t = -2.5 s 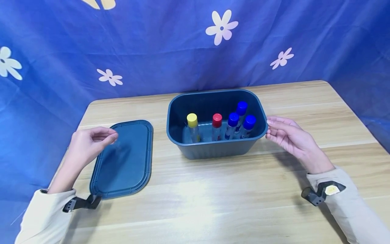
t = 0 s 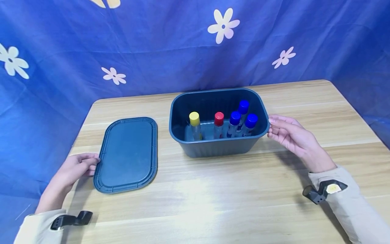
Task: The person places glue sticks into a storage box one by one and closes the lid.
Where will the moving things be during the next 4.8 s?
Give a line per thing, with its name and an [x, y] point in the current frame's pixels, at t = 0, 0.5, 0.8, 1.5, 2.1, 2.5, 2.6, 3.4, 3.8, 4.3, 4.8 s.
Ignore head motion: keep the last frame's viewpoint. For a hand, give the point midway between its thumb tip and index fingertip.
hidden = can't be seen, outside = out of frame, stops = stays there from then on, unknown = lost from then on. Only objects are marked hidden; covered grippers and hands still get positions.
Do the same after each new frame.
dark blue plastic box lid: [127, 153] [126, 146] [125, 142] [122, 129] [122, 123] [122, 118] [122, 117] [128, 103] [142, 102] [156, 93] [180, 89]

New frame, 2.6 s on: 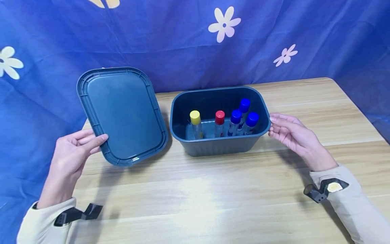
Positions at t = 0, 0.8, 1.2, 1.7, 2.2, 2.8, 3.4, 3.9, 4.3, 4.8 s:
dark blue plastic box lid: [124, 116] [130, 102] [143, 101] [157, 92] [181, 88] [205, 100] [217, 97] [217, 95] [218, 102] [220, 111]
left hand: [92, 133] [95, 124] [105, 120] [118, 112] [136, 106] [172, 111] [172, 104] [155, 94] [153, 101] [159, 117]
right hand: [261, 119] [262, 119] [261, 119] [271, 110] [259, 102] [247, 100] [256, 98] [260, 94] [259, 99] [257, 103]

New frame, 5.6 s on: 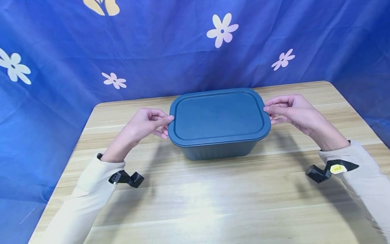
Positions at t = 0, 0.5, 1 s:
left hand: [162, 121] [167, 103] [182, 107]
right hand: [255, 109] [243, 98] [231, 101]

